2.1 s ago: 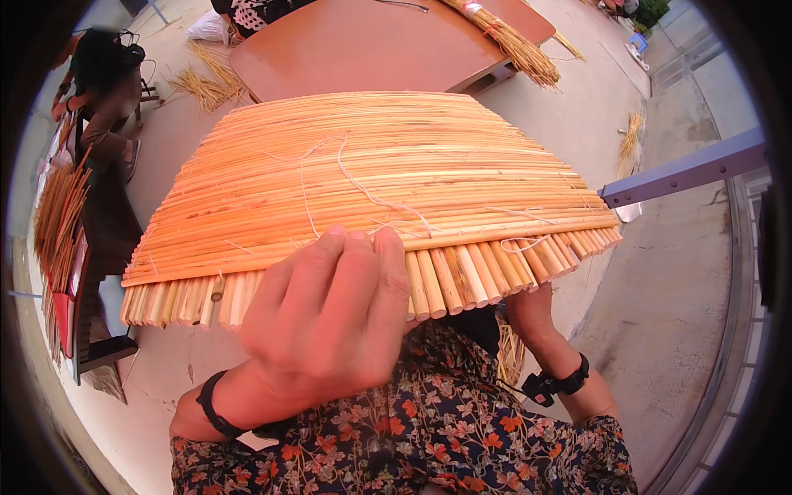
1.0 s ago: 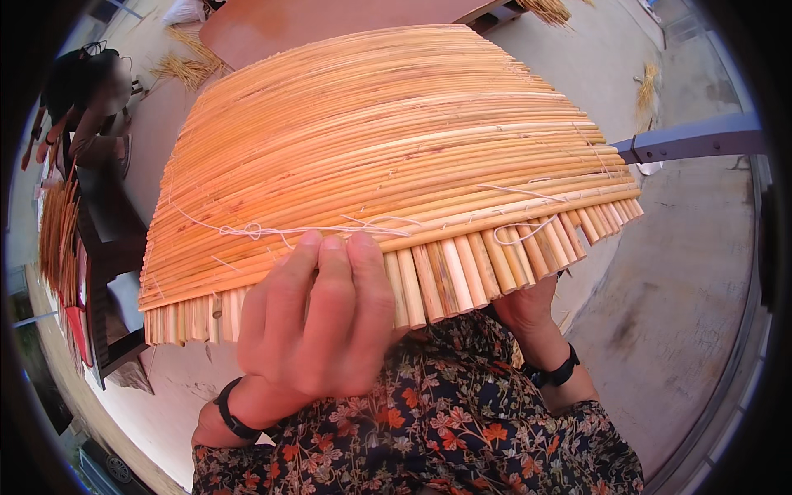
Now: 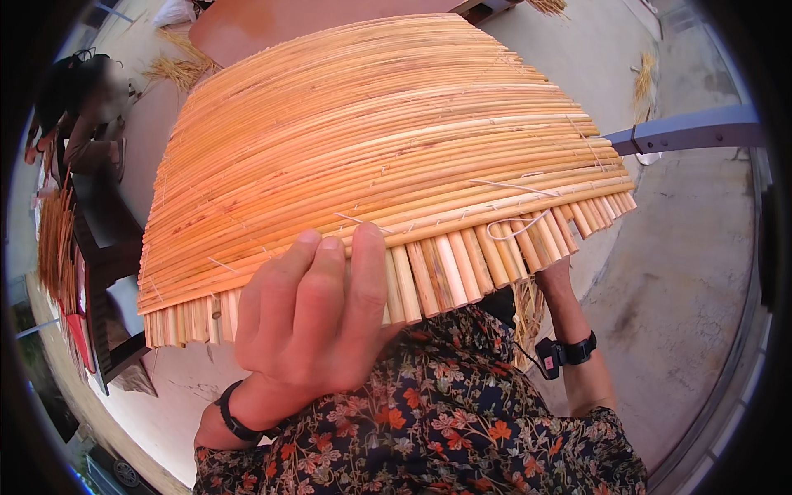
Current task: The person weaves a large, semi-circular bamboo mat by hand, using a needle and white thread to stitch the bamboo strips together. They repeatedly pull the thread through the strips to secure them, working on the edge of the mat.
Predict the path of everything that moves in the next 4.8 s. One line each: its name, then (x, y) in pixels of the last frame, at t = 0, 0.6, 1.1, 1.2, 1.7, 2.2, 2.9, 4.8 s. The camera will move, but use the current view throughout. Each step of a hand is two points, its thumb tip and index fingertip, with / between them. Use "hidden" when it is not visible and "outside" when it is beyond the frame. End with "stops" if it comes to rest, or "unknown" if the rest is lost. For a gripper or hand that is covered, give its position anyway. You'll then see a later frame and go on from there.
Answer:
bamboo mat: (369, 155) (361, 154) (372, 115) (370, 58) outside hidden hidden (389, 126)
white thread: (365, 224) (369, 229) (375, 237) (378, 240) outside outside outside hidden
left hand: (412, 292)/(360, 233) (411, 289)/(355, 229) (403, 268)/(324, 187) (373, 198)/(261, 95) unknown
right hand: (542, 219)/(538, 217) (465, 311)/(441, 297) (468, 202)/(429, 176) (433, 179)/(421, 174) outside outside outside (440, 287)/(415, 250)

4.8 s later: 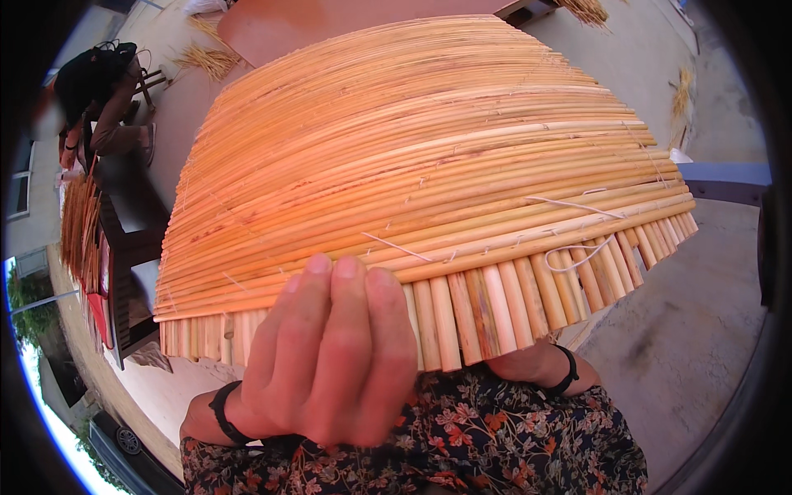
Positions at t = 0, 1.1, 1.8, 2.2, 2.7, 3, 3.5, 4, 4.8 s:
bamboo mat: (402, 173) (415, 163) (392, 164) (395, 164) (394, 169) (431, 159) (439, 140) (445, 136) (424, 144)
left hand: (373, 311)/(374, 279) (424, 328)/(379, 270) (439, 322)/(369, 241) (431, 315)/(374, 248) (432, 316)/(381, 248) (448, 305)/(407, 238) (394, 265)/(401, 206) (394, 264)/(400, 204) (404, 266)/(405, 209)
right hand: (456, 325)/(435, 283) (474, 317)/(452, 276) (474, 317)/(452, 276) (481, 325)/(459, 281) (461, 325)/(444, 278) (459, 295)/(447, 260) (464, 264)/(425, 240) (436, 234)/(436, 275) (446, 237)/(414, 266)

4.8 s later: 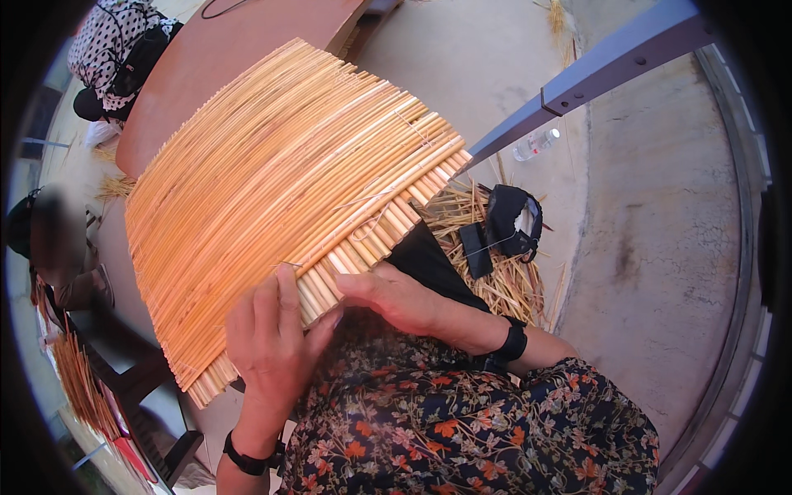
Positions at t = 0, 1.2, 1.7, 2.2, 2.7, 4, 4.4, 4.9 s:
bamboo mat: (282, 198) (273, 190) (266, 206) (235, 226) (243, 203) (225, 225) stops
sewing needle: hidden (309, 253) (217, 212) (238, 228) hidden hidden (269, 159) (281, 155)
white thread: hidden hidden (264, 238) (256, 270) (272, 137) (257, 136) (244, 220) (214, 264)
left hand: (318, 311)/(285, 266) (308, 263)/(301, 263) (218, 212)/(221, 227) (230, 229)/(232, 224) (308, 209)/(300, 217) (226, 241)/(233, 249) (221, 222)/(224, 233) (144, 290)/(133, 301)
right hand: (336, 271)/(328, 307) (305, 219)/(308, 216) (304, 214)/(308, 205) (239, 234)/(249, 229) unknown

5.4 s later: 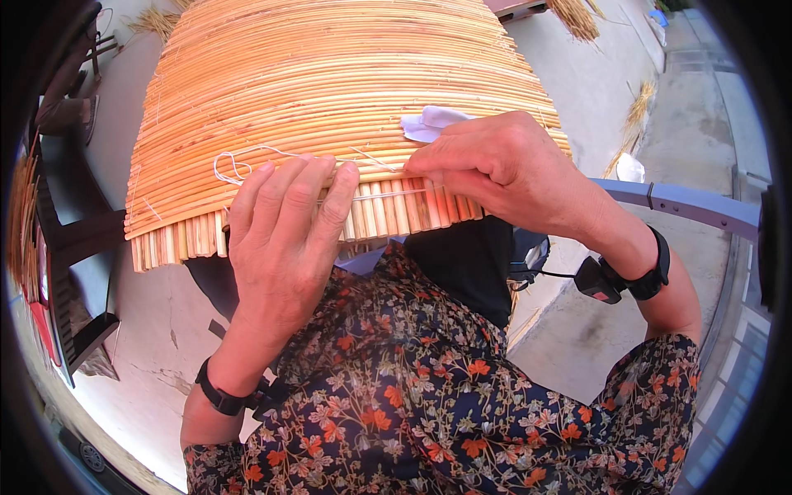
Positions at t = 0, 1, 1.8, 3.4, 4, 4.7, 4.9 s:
bamboo mat: (344, 105) (336, 93) hidden (306, 182) stops
sewing needle: (402, 170) hidden hidden (397, 254) (392, 248) stops
white thread: (260, 152) (370, 33) hidden (298, 237) (302, 231) stops
left hand: (328, 216)/(347, 172) (398, 182)/(397, 140) unknown

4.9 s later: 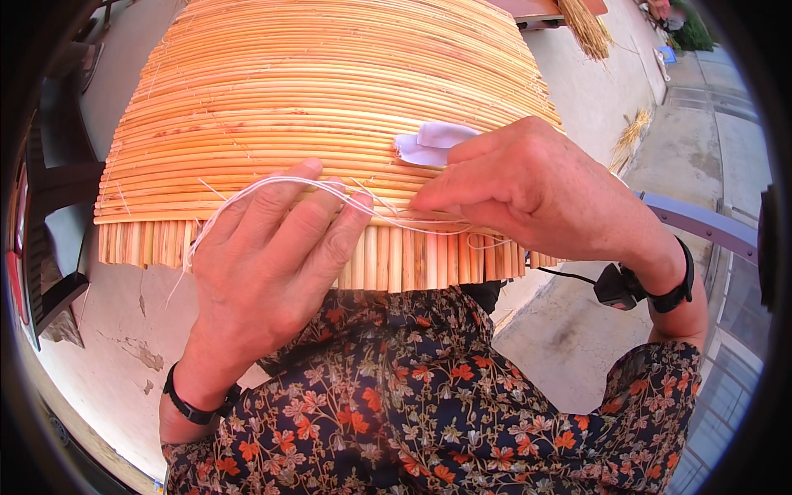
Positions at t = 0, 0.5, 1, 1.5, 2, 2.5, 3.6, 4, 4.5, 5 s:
bamboo mat: (334, 121) (332, 123) (298, 44) hidden hidden hidden hidden hidden hidden hidden
sewing needle: (406, 208) (403, 212) (432, 113) hidden hidden hidden hidden hidden hidden hidden
white thread: (309, 181) (314, 185) (266, 60) hidden hidden hidden hidden hidden hidden hidden
left hand: (328, 244)/(355, 199) (329, 243)/(354, 199) (296, 176)/(328, 105) unknown
right hand: (465, 211)/(435, 203) (459, 216)/(449, 211) (487, 95)/(462, 92) unknown

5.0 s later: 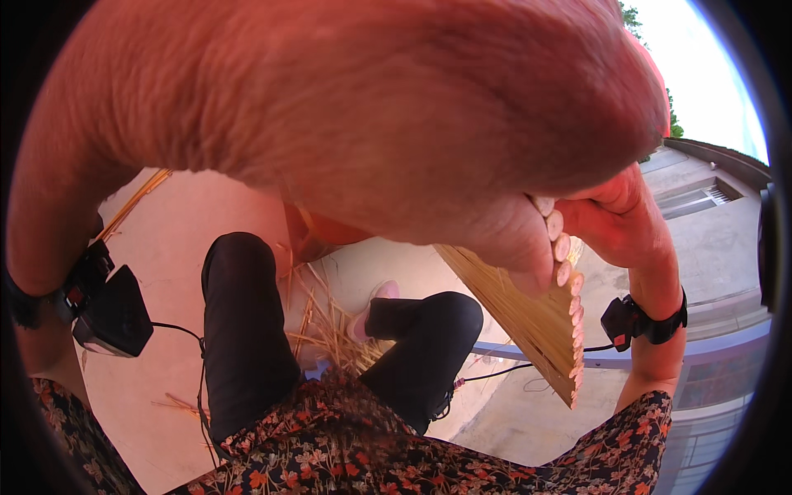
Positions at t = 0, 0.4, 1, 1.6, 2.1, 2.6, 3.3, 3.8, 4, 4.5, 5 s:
bamboo mat: (520, 303) (361, 274) (364, 283) (358, 274) (360, 279) (519, 359) (521, 244) (528, 249) (527, 244) (536, 424) (413, 298)
sewing needle: hidden hidden (472, 232) (397, 362) (401, 366) (502, 297) hidden hidden hidden hidden (499, 325)
white thread: hidden (325, 263) (367, 301) (338, 288) (339, 290) (518, 313) hidden hidden hidden hidden (385, 284)
left hand: (351, 287)/(408, 217) (319, 396)/(369, 347) (315, 372)/(361, 330) (316, 348)/(340, 325) (321, 357)/(344, 332) (410, 317)/(461, 256) (413, 214)/(464, 159) (419, 226)/(473, 174) (420, 234)/(474, 181) (415, 332)/(470, 288) (383, 380)/(418, 352)
right hand: (533, 232)/(528, 229) (437, 373)/(423, 361) (494, 263)/(480, 262) (444, 376)/(410, 358) (451, 370)/(419, 364) (515, 288)/(501, 291) (571, 215)/(561, 220) (567, 238)/(563, 229) (562, 242)/(560, 235) (497, 341)/(504, 326) (520, 338)/(525, 331)

